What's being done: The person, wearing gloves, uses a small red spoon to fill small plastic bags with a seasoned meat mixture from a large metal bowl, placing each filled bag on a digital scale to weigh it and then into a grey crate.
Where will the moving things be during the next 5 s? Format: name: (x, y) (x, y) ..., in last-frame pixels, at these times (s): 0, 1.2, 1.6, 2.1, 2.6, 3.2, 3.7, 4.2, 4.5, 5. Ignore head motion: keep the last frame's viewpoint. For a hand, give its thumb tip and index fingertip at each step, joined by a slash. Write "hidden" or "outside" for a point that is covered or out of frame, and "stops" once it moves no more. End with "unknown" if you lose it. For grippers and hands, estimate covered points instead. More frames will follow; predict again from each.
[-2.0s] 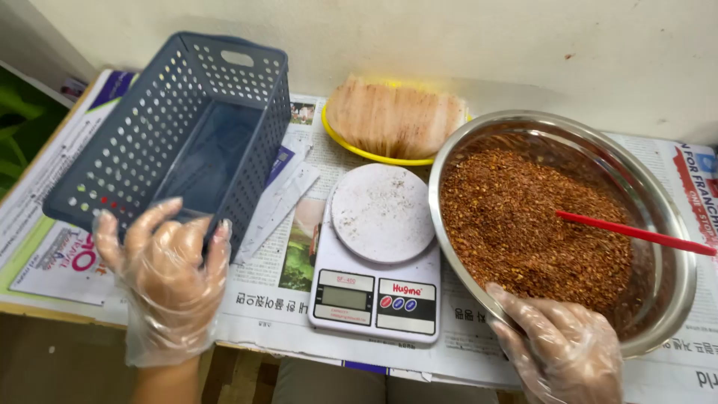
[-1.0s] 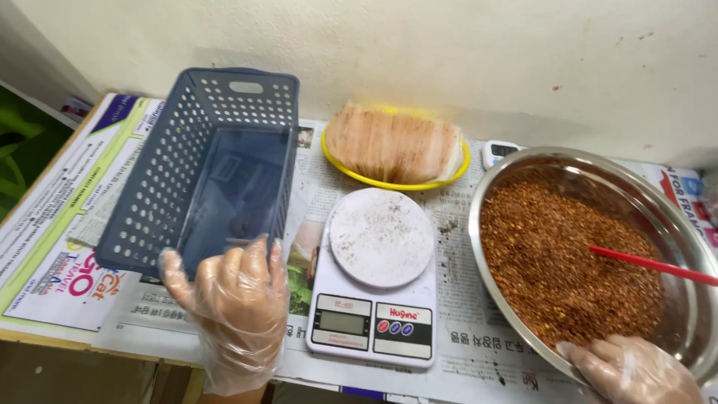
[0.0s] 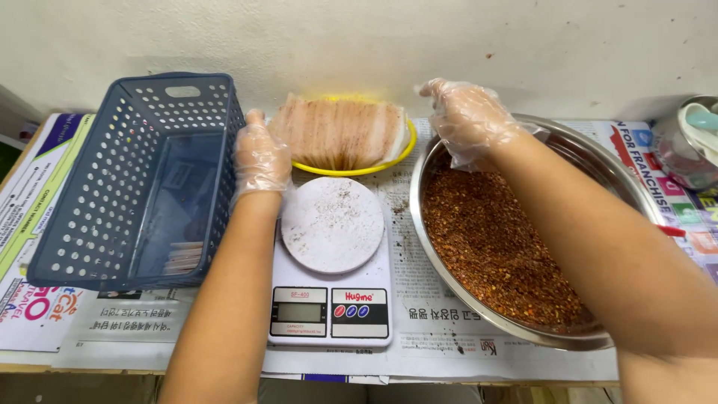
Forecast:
small clear plastic bag: hidden hidden hidden hidden hidden hidden (417, 117) (478, 224) (464, 216) (423, 198)
left hand: (270, 136)/(262, 118) (339, 127)/(340, 127) (350, 127)/(329, 127) (332, 126)/(318, 127) (327, 122)/(319, 117) (327, 110)/(316, 115) (416, 131)/(402, 138) (475, 223)/(467, 208) (455, 213)/(448, 192) (409, 186)/(401, 186)
right hand: (436, 126)/(425, 97) (427, 107)/(427, 99) (459, 128)/(451, 125) (496, 152)/(482, 147) (484, 163)/(473, 154) (461, 163)/(455, 151) (436, 156)/(437, 159) (498, 202)/(509, 216) (482, 211)/(478, 221) (543, 200)/(541, 176)

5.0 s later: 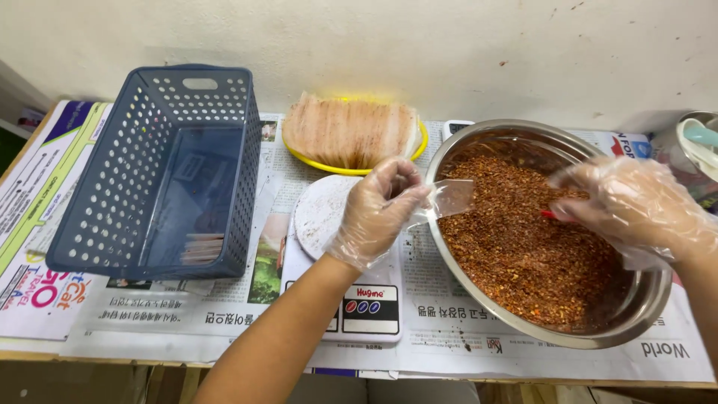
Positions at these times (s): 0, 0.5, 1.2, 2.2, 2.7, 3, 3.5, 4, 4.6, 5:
small red spoon: (555, 215) (603, 176) (553, 179) (571, 202) (592, 168) (578, 173) (556, 165) (539, 191) (516, 227) (516, 227)
small clear plastic bag: (442, 201) (461, 199) (441, 193) (462, 198) (484, 190) (496, 191) (503, 200) (455, 192) (428, 203) (384, 201)
left hand: (428, 188)/(421, 188) (443, 187)/(434, 189) (418, 186)/(407, 188) (448, 185)/(436, 190) (463, 176)/(452, 180) (479, 177)/(468, 178) (485, 211)/(492, 183) (452, 222)/(452, 196) (421, 226)/(427, 202) (394, 232)/(398, 195)
right hand: (555, 207)/(553, 183) (557, 188)/(596, 205) (587, 191)/(524, 172) (573, 220)/(544, 201) (612, 171)/(595, 161) (594, 180)/(567, 166) (568, 155)/(603, 170) unknown

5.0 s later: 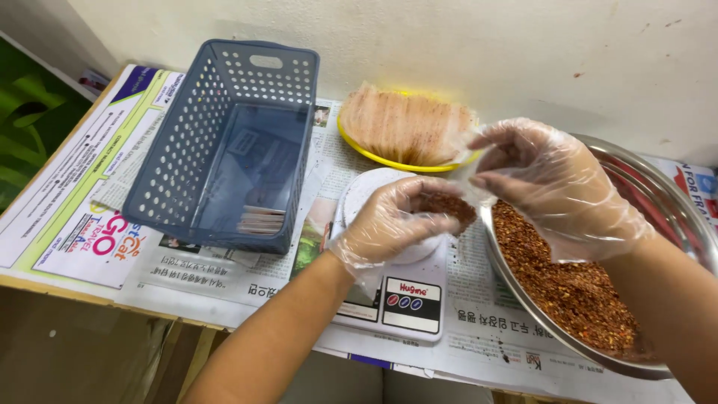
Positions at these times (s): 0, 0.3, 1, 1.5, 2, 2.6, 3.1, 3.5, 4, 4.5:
small clear plastic bag: (460, 194) (390, 182) (378, 175) (362, 169) (390, 199) (403, 200) (401, 210) (401, 210) (404, 210) (399, 209)
left hand: (455, 228)/(461, 192) (401, 191)/(397, 162) (380, 183)/(376, 154) (366, 177)/(364, 148) (395, 206)/(402, 182) (366, 172)/(381, 146) (361, 172)/(377, 158) (371, 187)/(383, 173) (376, 191)/(384, 176) (378, 227)/(395, 184)
right hand: (478, 183)/(469, 154) (478, 253)/(475, 209) (406, 341)/(388, 320) (476, 304)/(443, 260) (419, 190)/(482, 110) (434, 188)/(433, 156) (462, 178)/(462, 170) (443, 189)/(456, 183) (427, 200)/(454, 200) (432, 195)/(432, 188)

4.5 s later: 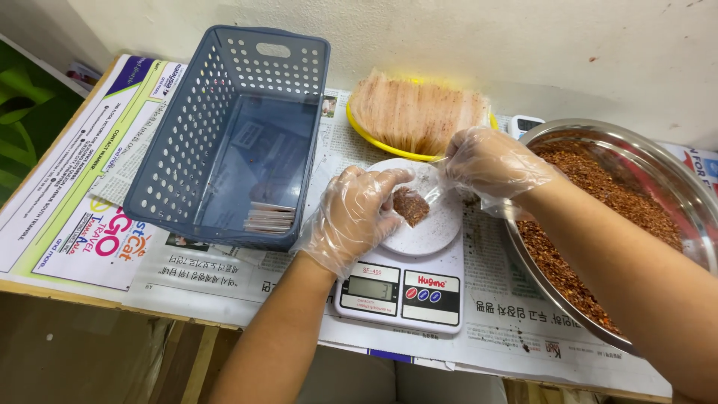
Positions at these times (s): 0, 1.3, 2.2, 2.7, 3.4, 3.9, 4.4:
small red spoon: hidden (609, 177) (604, 177) (601, 177) (618, 198) (617, 203) (615, 211)
small clear plastic bag: (420, 198) (533, 203) (550, 212) (558, 211) (506, 187) (447, 197) (421, 196)
left hand: (391, 218)/(409, 173) (505, 234)/(507, 197) (503, 263)/(526, 216) (519, 250)/(546, 208) (491, 202)/(514, 177) (448, 207)/(454, 191) (390, 179)/(398, 157)
right hand: (444, 184)/(444, 176) (635, 186)/(610, 182) unknown

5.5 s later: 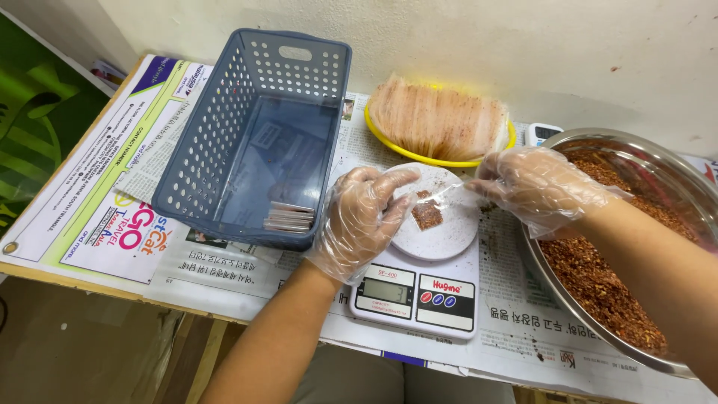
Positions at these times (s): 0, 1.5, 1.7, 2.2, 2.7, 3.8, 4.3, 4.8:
small red spoon: (632, 223) (632, 223) (632, 223) (627, 222) (639, 201) (676, 194) (649, 184) (678, 205)
small clear plastic bag: (435, 206) (453, 187) (427, 191) (500, 213) (507, 221) (594, 230) (598, 210) (587, 208)
left hand: (409, 197)/(414, 173) (461, 222)/(471, 192) (440, 215)/(447, 184) (504, 231)/(518, 213) (501, 258)/(507, 208) (567, 273)/(578, 237) (573, 259)/(586, 225) (575, 258)/(598, 233)
right hand: (476, 186)/(483, 186) (521, 184)/(519, 141) (603, 214)/(597, 179) (629, 235)/(627, 230) (652, 209)/(636, 199) (705, 205)/(675, 186) (662, 179)/(658, 188) (680, 232)/(670, 207)

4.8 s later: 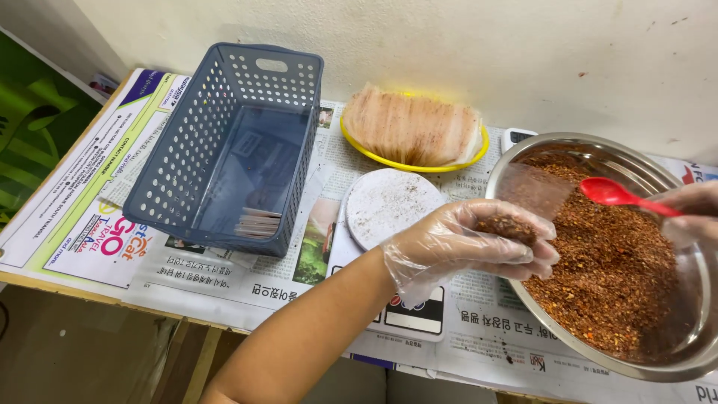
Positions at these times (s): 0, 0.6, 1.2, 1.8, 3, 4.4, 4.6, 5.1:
small red spoon: (651, 206) (612, 210) (540, 218) hidden hidden (616, 217) (640, 184) (630, 193)
small clear plastic bag: (518, 208) (432, 216) (393, 216) (394, 214) (404, 213) (522, 205) (526, 209) (541, 218)
left hand: (523, 258)/(547, 233) (463, 253)/(475, 213) (354, 223)/(372, 201) (356, 230)/(369, 211) (381, 242)/(396, 218) (501, 240)/(506, 214) (498, 244)/(508, 220) (504, 253)/(524, 230)
right hand: (656, 234)/(646, 209) (473, 236)/(458, 151) (433, 198)/(424, 167) (454, 175)/(470, 183) (435, 194)/(440, 189) (644, 233)/(637, 232) (672, 202)/(665, 189) (657, 208)/(645, 188)

